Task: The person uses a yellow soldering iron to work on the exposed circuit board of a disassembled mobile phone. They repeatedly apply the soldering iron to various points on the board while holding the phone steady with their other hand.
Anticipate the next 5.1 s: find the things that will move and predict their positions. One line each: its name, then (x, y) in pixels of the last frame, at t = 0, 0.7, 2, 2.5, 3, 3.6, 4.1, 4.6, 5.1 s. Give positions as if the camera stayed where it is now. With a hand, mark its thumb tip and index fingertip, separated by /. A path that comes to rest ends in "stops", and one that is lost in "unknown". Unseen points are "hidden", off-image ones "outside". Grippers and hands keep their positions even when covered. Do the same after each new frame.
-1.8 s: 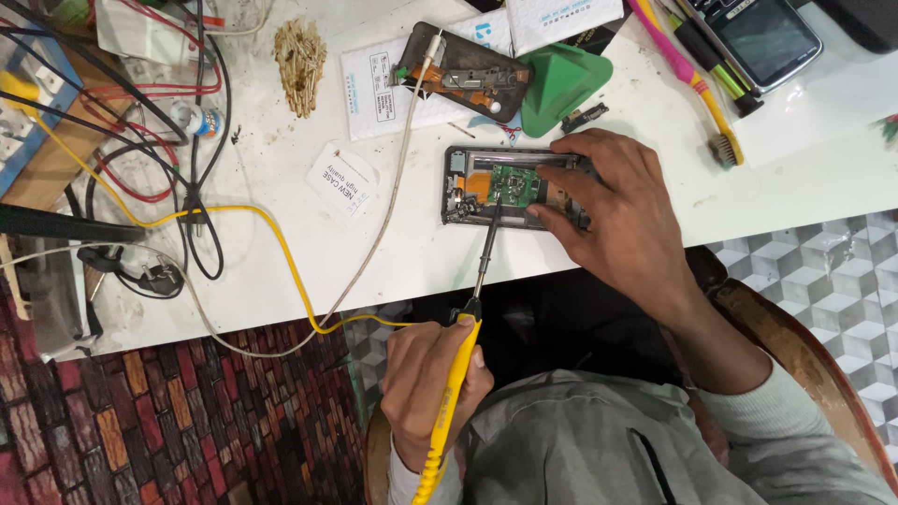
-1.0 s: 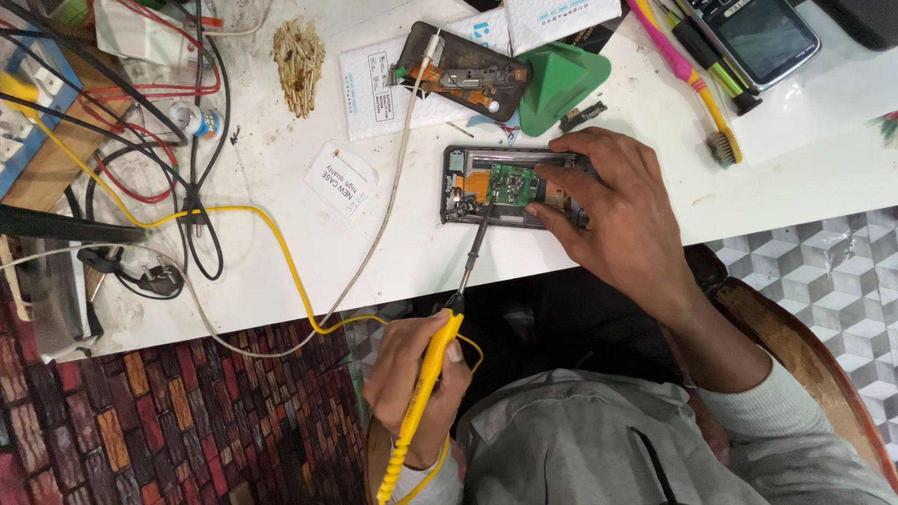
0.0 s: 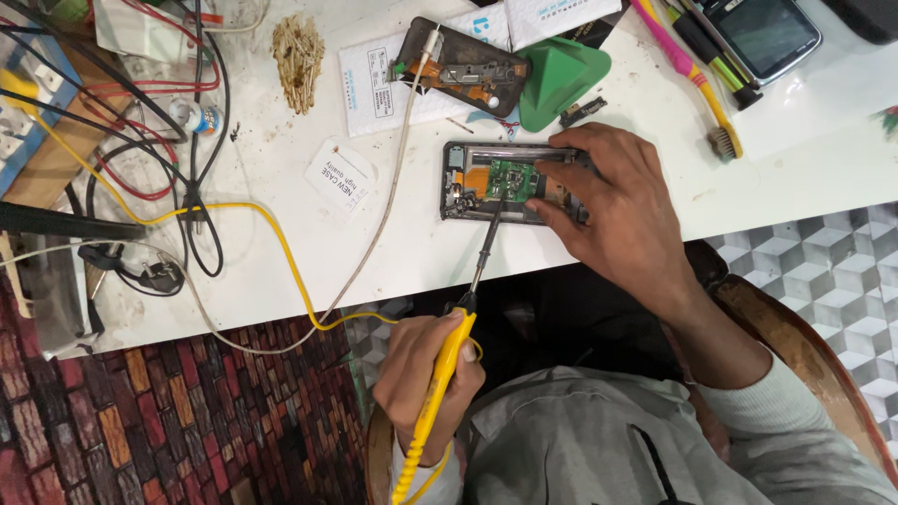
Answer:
yellow soldering iron: (450, 346) (463, 348) (462, 341) (462, 337) (461, 342) (464, 343) stops
left hand: (461, 332)/(451, 311) (474, 332)/(464, 310) (473, 322)/(463, 303) (473, 324)/(463, 302) (473, 325)/(464, 304) (476, 324)/(466, 303) (483, 323)/(479, 304) stops

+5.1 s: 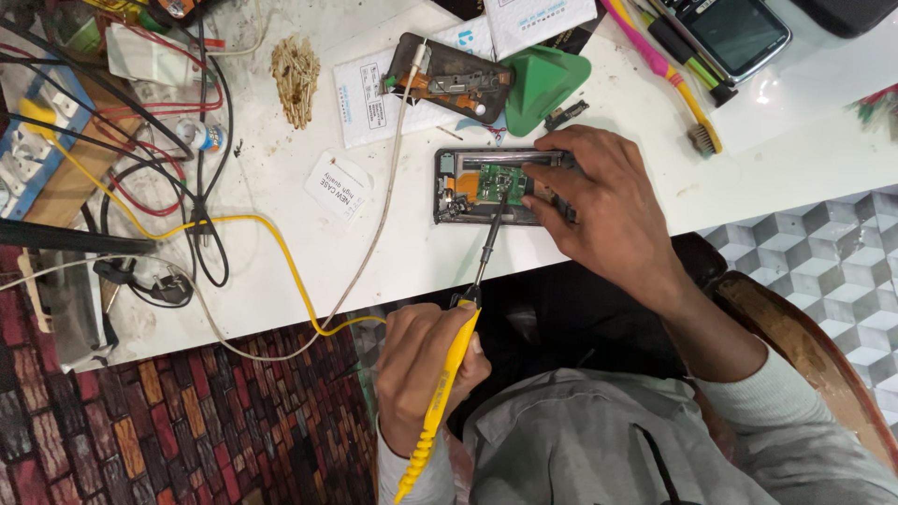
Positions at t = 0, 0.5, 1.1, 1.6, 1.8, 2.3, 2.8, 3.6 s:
yellow soldering iron: (459, 342) (449, 345) (434, 348) (403, 370) (403, 373) (406, 374) (453, 333) (456, 321)
left hand: (469, 324)/(465, 304) (460, 325)/(453, 305) (446, 328)/(436, 310) (415, 353)/(401, 333) (416, 357)/(401, 337) (418, 359)/(405, 338) (466, 320)/(457, 300) (467, 308)/(461, 285)

